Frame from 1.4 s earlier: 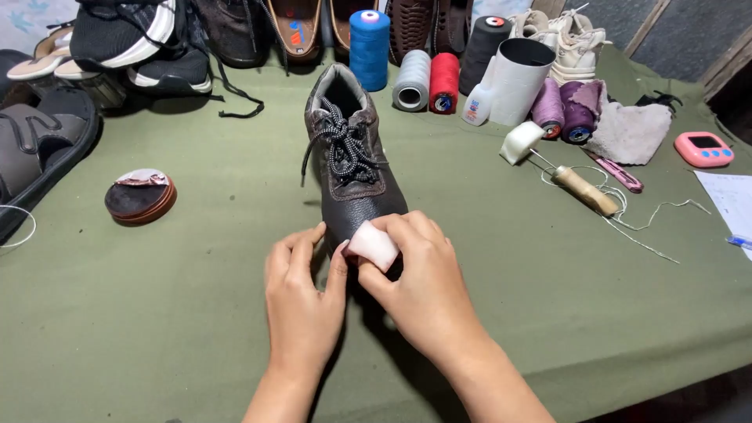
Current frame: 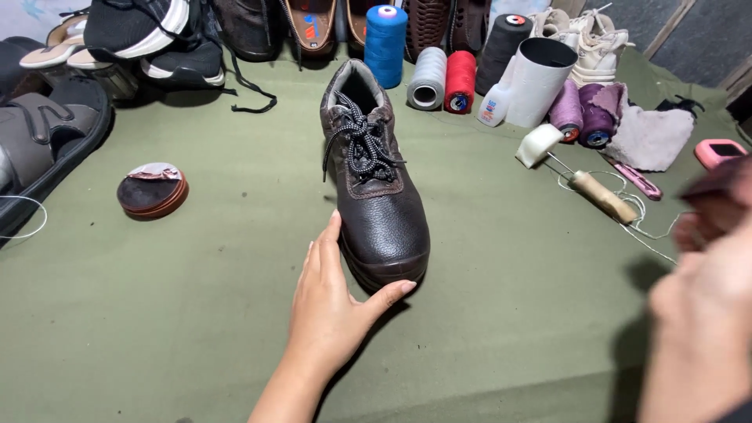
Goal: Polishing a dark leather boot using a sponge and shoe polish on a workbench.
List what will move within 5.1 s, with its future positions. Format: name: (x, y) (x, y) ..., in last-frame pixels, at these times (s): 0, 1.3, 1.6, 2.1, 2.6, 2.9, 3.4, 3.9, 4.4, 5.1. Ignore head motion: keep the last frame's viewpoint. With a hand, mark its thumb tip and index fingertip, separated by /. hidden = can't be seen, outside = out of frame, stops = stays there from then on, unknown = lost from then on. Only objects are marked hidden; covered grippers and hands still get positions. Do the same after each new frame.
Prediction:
white polish-stained sponge: (717, 188) (385, 247) (611, 177) (707, 190) (400, 238) (396, 250) (387, 239) (389, 236) (392, 238) (397, 236)
left hand: (408, 286)/(335, 216) (384, 284)/(337, 217) (400, 272)/(334, 211) (399, 273)/(336, 211) (396, 285)/(335, 213) (392, 283)/(336, 213) (379, 282)/(337, 213) (390, 282)/(336, 213) stops
right hand: (731, 172)/(705, 149) (371, 257)/(376, 236) (605, 167)/(701, 138) (693, 170)/(689, 176) (378, 249)/(390, 219) (389, 265)/(379, 238) (379, 259)/(388, 225) (386, 254)/(390, 228) stops

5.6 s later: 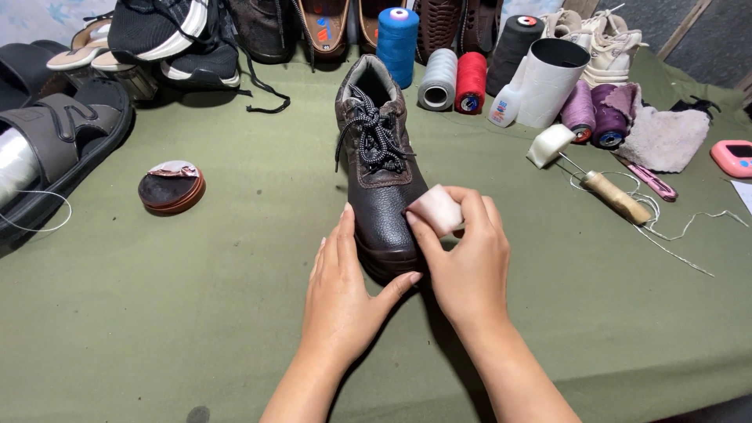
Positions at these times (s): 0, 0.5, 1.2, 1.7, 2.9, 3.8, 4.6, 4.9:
white polish-stained sponge: (435, 210) (418, 219) (413, 234) (415, 234) (416, 226) (418, 233) (421, 201) (400, 206)
right hand: (414, 218)/(430, 203) (395, 230)/(423, 183) (391, 240)/(414, 232) (396, 242)/(414, 238) (408, 255)/(422, 210) (410, 258)/(419, 251) (429, 213)/(433, 204) (402, 223)/(407, 220)

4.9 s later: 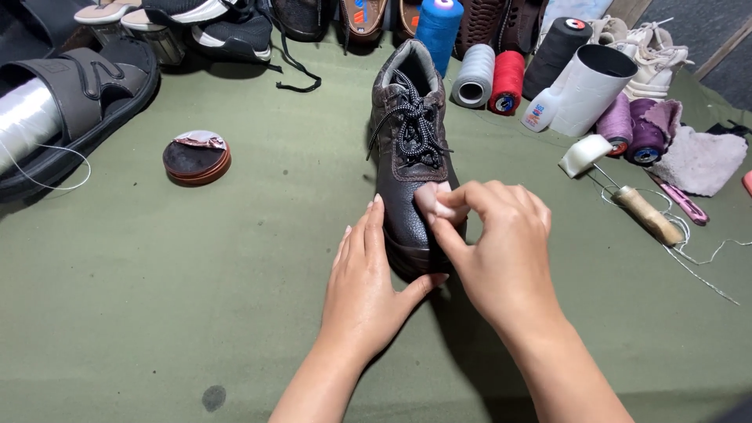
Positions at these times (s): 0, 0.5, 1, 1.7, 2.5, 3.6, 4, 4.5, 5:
white polish-stained sponge: (436, 201) (433, 197) (452, 188) (456, 189) (455, 198) (454, 218) (469, 219) (464, 184) (444, 196)
right hand: (435, 219)/(442, 217) (434, 211)/(435, 210) (461, 200)/(467, 199) (471, 200)/(471, 197) (469, 216)/(472, 210) (452, 242)/(459, 219) (467, 241)/(478, 218) (461, 201)/(459, 174) (447, 220)/(437, 196)

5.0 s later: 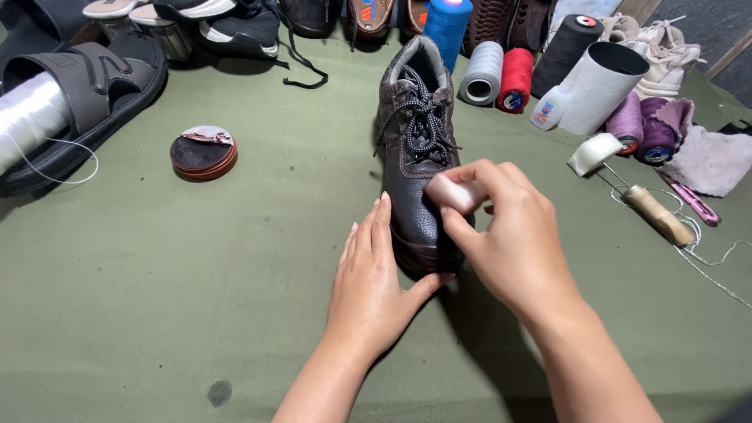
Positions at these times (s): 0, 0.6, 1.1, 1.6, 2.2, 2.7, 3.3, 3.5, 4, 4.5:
dark leather lace-up boot: (422, 157) (422, 157) (422, 157) (422, 157) (439, 147) (488, 151) (464, 156) (468, 168) (462, 173) (462, 172)
white polish-stained sponge: (452, 193) (481, 179) (484, 200) (496, 214) (498, 218) (494, 238) (536, 215) (506, 209) (493, 148) (501, 151)
left hand: (447, 280)/(384, 199) (450, 277)/(386, 199) (447, 264)/(385, 195) (399, 231)/(368, 212) (456, 203)/(396, 183) (495, 209)/(469, 157) (450, 218)/(403, 150) (442, 254)/(410, 180) (447, 263)/(416, 174) (446, 266)/(418, 173)
right hand: (455, 217)/(445, 193) (473, 192)/(478, 168) (479, 212)/(487, 189) (486, 222)/(505, 211) (490, 221)/(498, 216) (482, 222)/(480, 228) (530, 219)/(561, 204) (494, 221)/(529, 189) (476, 162)/(500, 144) (484, 160)/(513, 143)

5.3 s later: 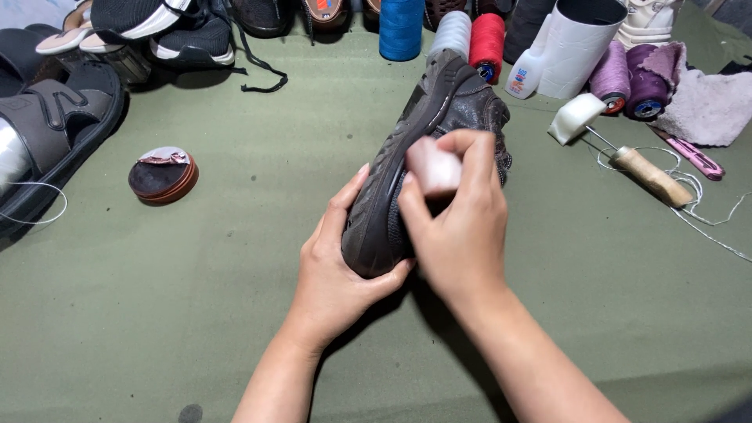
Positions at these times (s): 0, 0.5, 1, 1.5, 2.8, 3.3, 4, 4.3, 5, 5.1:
dark leather lace-up boot: (421, 162) (421, 160) (429, 161) (427, 160) (412, 165) (427, 157) (403, 134) (409, 137) (402, 140) (402, 142)
white polish-stained sponge: (434, 166) (431, 151) (404, 217) (408, 210) (444, 111) (398, 190) (338, 137) (352, 171) (402, 177) (381, 178)
left hand: (407, 262)/(366, 174) (410, 261)/(365, 170) (402, 265)/(367, 175) (407, 264)/(362, 174) (408, 264)/(366, 175) (404, 266)/(365, 175) (325, 213)/(305, 165) (320, 215)/(315, 166) stops
right hand: (414, 179)/(443, 154) (418, 165)/(440, 143) (392, 226)/(407, 201) (393, 216)/(409, 193) (436, 125)/(448, 111) (387, 201)/(400, 186) (338, 159)/(341, 134) (347, 186)/(351, 165) (390, 193)/(400, 152) (371, 194)/(374, 165)

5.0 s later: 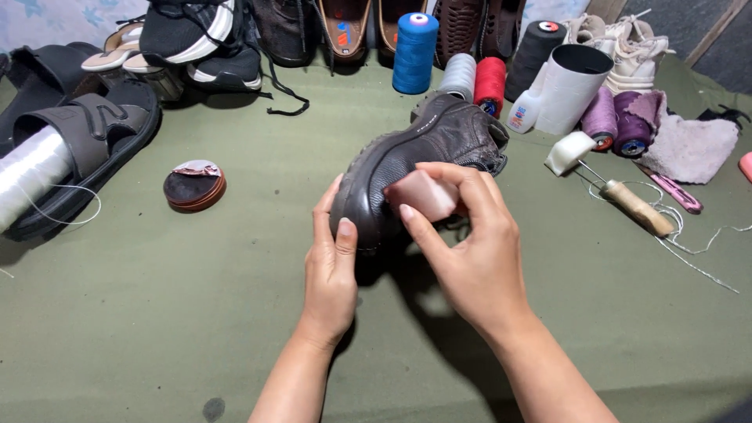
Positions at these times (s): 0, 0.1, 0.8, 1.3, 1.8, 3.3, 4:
dark leather lace-up boot: (417, 165) (416, 166) (415, 167) (428, 186) (430, 174) (410, 168) (402, 162)
white polish-stained sponge: (421, 195) (402, 196) (390, 205) (389, 249) (398, 245) (427, 240) (396, 207)
left hand: (344, 222)/(339, 181) (347, 224)/(341, 184) (343, 226)/(336, 183) (332, 218)/(364, 192) (369, 237)/(363, 187) (333, 217)/(333, 178) (360, 216)/(383, 212)
right hand: (409, 209)/(420, 174) (393, 209)/(397, 185) (377, 214)/(379, 194) (377, 252)/(372, 239) (388, 247)/(387, 229) (419, 243)/(429, 220) (389, 221)/(385, 187)

